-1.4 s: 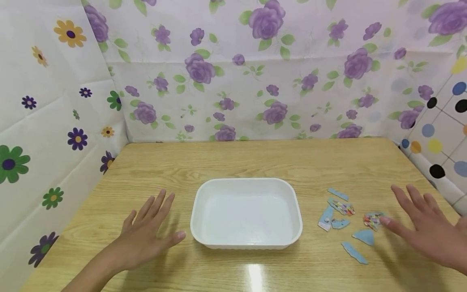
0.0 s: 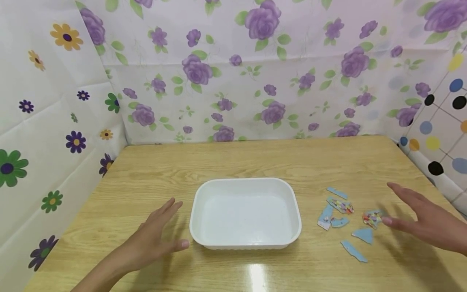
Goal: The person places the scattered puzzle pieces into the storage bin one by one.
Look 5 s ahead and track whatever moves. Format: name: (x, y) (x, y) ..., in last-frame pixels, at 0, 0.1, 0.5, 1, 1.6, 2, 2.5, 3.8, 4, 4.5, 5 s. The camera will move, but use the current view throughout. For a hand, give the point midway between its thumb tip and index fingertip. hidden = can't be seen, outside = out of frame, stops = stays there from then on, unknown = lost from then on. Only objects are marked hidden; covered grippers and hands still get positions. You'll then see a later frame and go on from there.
left hand: (185, 218) (186, 217) (190, 219) (195, 219) stops
right hand: (379, 197) (379, 198) (377, 202) (376, 204) (376, 202) (374, 206) (369, 212) (363, 217) (364, 219) stops

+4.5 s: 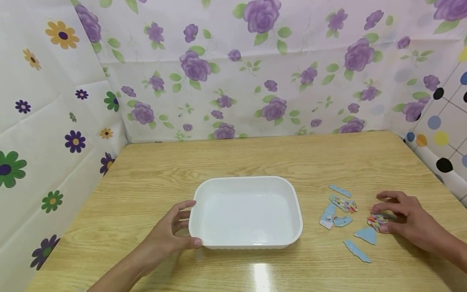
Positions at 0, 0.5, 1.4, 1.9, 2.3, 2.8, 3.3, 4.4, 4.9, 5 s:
colorful patterned puzzle piece: (377, 221) (378, 221) (379, 224) (377, 215) (377, 210) (376, 201) (373, 187) (337, 176) (317, 169) (313, 169)
right hand: (369, 219) (370, 220) (371, 219) (370, 209) (370, 205) (369, 195) (366, 182) (331, 172) (311, 165) (308, 164)

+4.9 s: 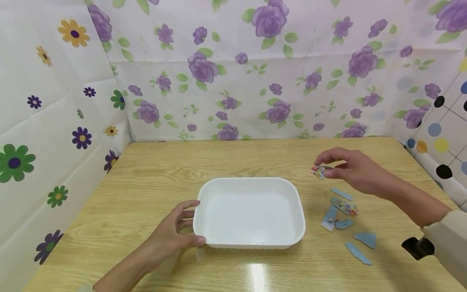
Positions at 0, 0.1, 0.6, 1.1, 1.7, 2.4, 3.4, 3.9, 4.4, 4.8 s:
colorful patterned puzzle piece: (320, 171) (317, 171) (306, 169) (292, 167) (272, 172) (249, 177) (226, 191) (221, 194) (222, 205) (222, 205)
right hand: (315, 167) (312, 167) (301, 165) (286, 163) (268, 168) (247, 174) (224, 189) (218, 193) (214, 191) (217, 187)

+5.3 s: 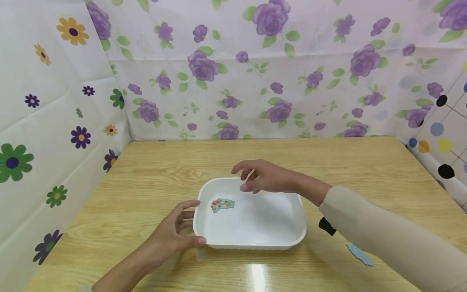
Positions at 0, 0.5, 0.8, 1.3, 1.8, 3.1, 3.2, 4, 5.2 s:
right hand: (233, 180) (246, 173) (258, 169) (279, 163) (301, 161) (324, 172) (325, 172) (336, 185) (335, 191)

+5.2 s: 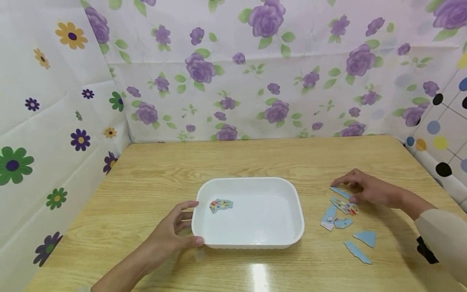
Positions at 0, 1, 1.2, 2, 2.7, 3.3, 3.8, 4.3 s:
narrow light blue puzzle piece: (341, 192) (342, 184) (343, 178) (333, 168) (317, 164) (301, 163) (288, 167) (273, 173)
right hand: (333, 190) (335, 182) (335, 177) (326, 167) (311, 163) (296, 162) (282, 166) (268, 172)

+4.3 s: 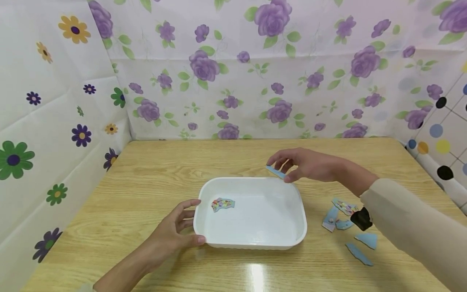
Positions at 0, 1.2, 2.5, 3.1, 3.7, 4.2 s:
narrow light blue puzzle piece: (277, 173) (256, 189) (244, 207) stops
right hand: (271, 172) (253, 188) (243, 195) (250, 188) (264, 181) (277, 178)

